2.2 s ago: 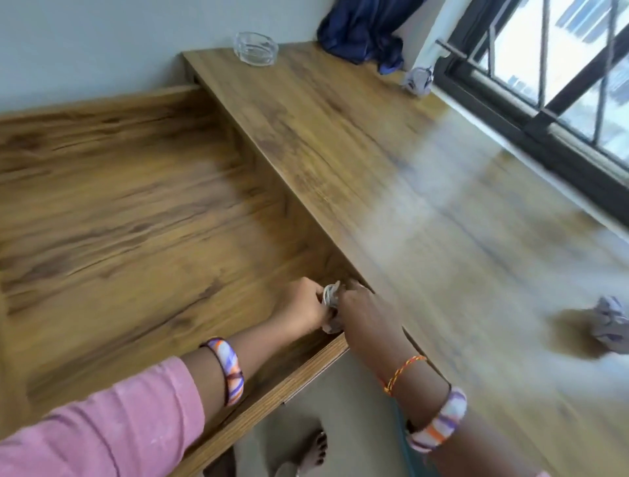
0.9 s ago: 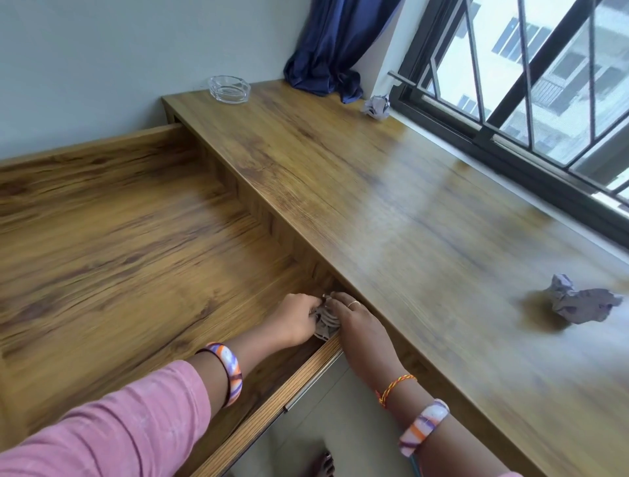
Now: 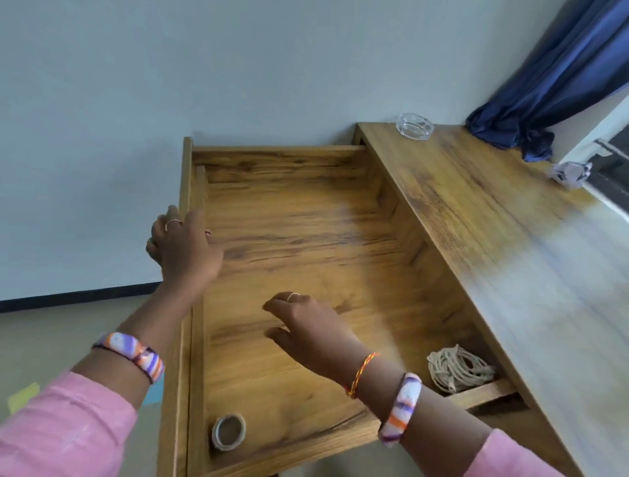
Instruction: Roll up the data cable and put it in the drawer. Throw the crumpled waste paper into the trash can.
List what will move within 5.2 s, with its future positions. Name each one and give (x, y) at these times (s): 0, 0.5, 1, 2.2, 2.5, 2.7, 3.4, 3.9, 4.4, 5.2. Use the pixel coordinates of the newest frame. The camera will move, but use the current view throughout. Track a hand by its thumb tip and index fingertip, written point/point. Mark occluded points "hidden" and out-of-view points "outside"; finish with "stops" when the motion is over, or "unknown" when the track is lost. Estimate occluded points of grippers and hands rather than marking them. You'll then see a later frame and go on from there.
wooden drawer: (314, 285) (307, 294) (325, 288) (385, 261) (396, 270) (407, 273) (394, 233) (388, 215) stops
left hand: (199, 236)/(195, 219) (179, 277)/(172, 260) (211, 273)/(203, 255) (423, 242)/(388, 235) (445, 244)/(409, 238) (441, 245)/(420, 241) (437, 263)/(426, 236) outside outside outside
right hand: (268, 327)/(266, 306) (157, 365)/(169, 356) (185, 360)/(202, 350) (418, 309)/(426, 276) (441, 310)/(468, 270) (448, 330)/(454, 292) (470, 307)/(459, 285) outside outside outside

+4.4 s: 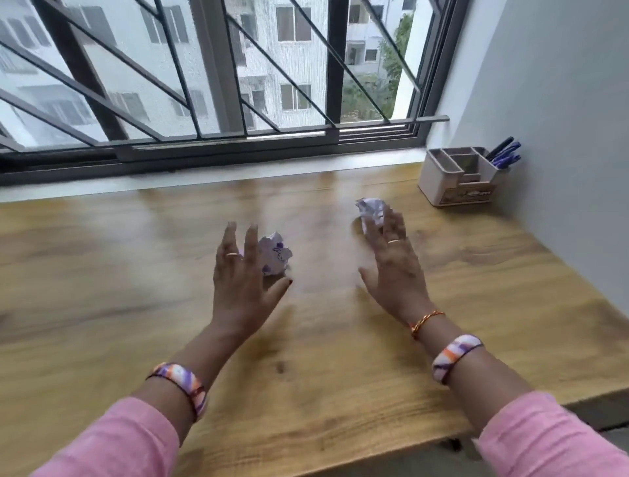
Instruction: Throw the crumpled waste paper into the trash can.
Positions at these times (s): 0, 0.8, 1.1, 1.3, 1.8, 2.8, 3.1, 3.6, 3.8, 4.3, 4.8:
crumpled paper ball with purple ink: (272, 256) (117, 294) outside outside outside hidden hidden hidden hidden hidden hidden
crumpled white paper ball: (371, 213) (207, 257) outside outside outside hidden hidden hidden hidden hidden hidden
left hand: (286, 280)/(255, 224) (127, 318)/(109, 255) outside outside outside outside outside outside outside unknown
right hand: (362, 269)/(370, 211) (186, 284)/(165, 240) outside outside outside outside outside outside outside unknown

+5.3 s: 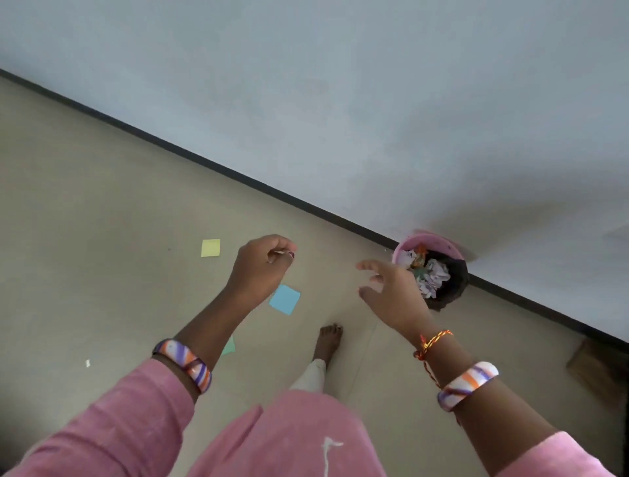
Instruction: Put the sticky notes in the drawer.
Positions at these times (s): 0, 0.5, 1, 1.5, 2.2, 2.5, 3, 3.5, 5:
blue sticky note pad: (285, 299) (285, 299) (285, 299) (284, 302) (197, 300) (190, 290) (201, 262) (238, 209) outside
green sticky note pad: (229, 346) (229, 346) (229, 346) (224, 347) (190, 292) (183, 278) (199, 245) (261, 171) outside
yellow sticky note pad: (210, 248) (210, 248) (210, 248) (210, 248) (210, 248) (208, 249) (221, 242) (256, 221) hidden
left hand: (288, 252)/(296, 249) (161, 313)/(164, 307) (214, 319)/(198, 322) (229, 340)/(210, 343) (193, 289)/(193, 291) (182, 284)/(182, 283) (191, 252)/(195, 251) (234, 190)/(237, 183) unknown
right hand: (359, 286)/(355, 263) (235, 337)/(227, 322) (261, 319)/(261, 304) (287, 305)/(292, 292) (202, 294)/(207, 291) (209, 252)/(212, 234) (212, 253)/(206, 258) (241, 189)/(257, 183) unknown

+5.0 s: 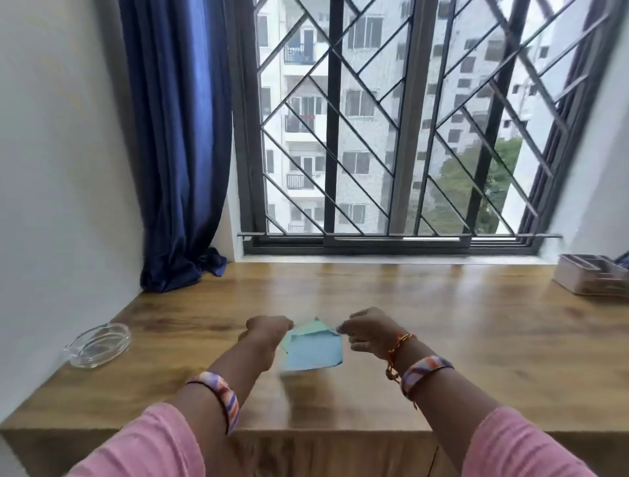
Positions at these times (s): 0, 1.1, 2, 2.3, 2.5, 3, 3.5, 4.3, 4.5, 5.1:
wooden drawer: (265, 454) (233, 466) (246, 464) outside outside outside outside outside outside outside
blue sticky note pad: (313, 350) (307, 375) stops
green sticky note pad: (307, 329) (294, 352) stops
left hand: (295, 320)/(284, 329) (138, 473)/(185, 467) (137, 476)/outside outside outside outside outside unknown
right hand: (339, 337)/(348, 327) outside/(325, 470) outside outside outside outside outside unknown

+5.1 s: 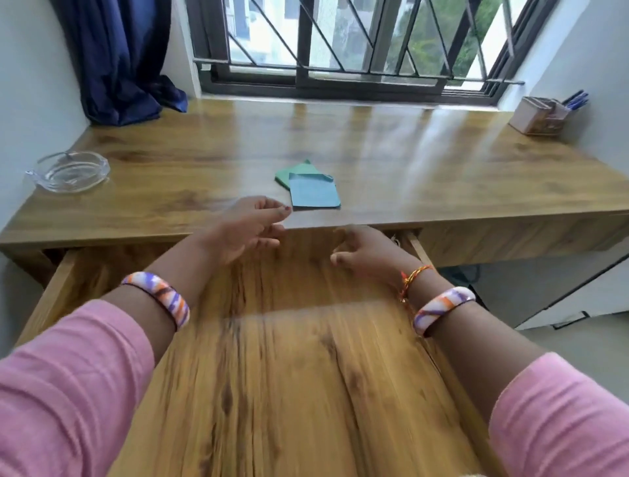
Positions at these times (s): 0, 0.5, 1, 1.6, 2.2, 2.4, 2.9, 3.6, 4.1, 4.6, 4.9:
blue sticky note pad: (313, 192) (316, 209) (328, 278) (414, 376) (392, 315) (392, 314) (398, 324) stops
green sticky note pad: (297, 172) (297, 172) (309, 247) (306, 359) (311, 372) (313, 374) (376, 380) (410, 367) (425, 383) stops
yellow sticky note pad: hidden hidden hidden (328, 405) (336, 414) (338, 415) (327, 413) (329, 406) (372, 442) (431, 456) (449, 452)
left hand: (293, 210)/(292, 213) (284, 213)/(286, 219) (301, 259)/(306, 261) (292, 348)/(294, 349) (294, 365)/(288, 355) (296, 365)/(293, 353) (305, 385)/(299, 371) (304, 380)/(299, 371) (336, 402)/(330, 376) (383, 458)/(377, 455) (403, 466)/(408, 454)
right hand: (332, 257)/(331, 235) (329, 232)/(320, 220) (342, 306)/(337, 294) (415, 389)/(407, 371) (368, 335)/(377, 315) (366, 327)/(378, 306) (376, 353)/(387, 328) (382, 378)/(396, 350) (361, 394)/(371, 370) (448, 433)/(441, 417) (452, 451)/(445, 438)

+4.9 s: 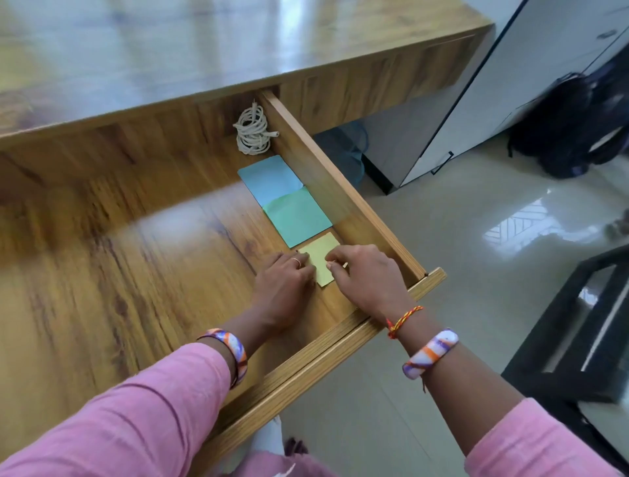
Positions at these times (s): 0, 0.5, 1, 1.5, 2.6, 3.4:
wooden drawer: (162, 270) (162, 270) (162, 270) (162, 270) (113, 304) (78, 208)
yellow sticky note pad: (321, 258) (328, 250) (328, 252) (324, 258) (311, 248) (311, 248)
left hand: (305, 292)/(308, 283) (307, 247)/(295, 218) (311, 251)/(298, 226) (295, 293)/(285, 271) (209, 384)/(190, 375) (143, 243)/(112, 157)
right hand: (328, 260)/(326, 255) (327, 260)/(325, 257) (328, 259)/(327, 257) (322, 267)/(320, 266) (245, 362)/(228, 335) (160, 191)/(133, 169)

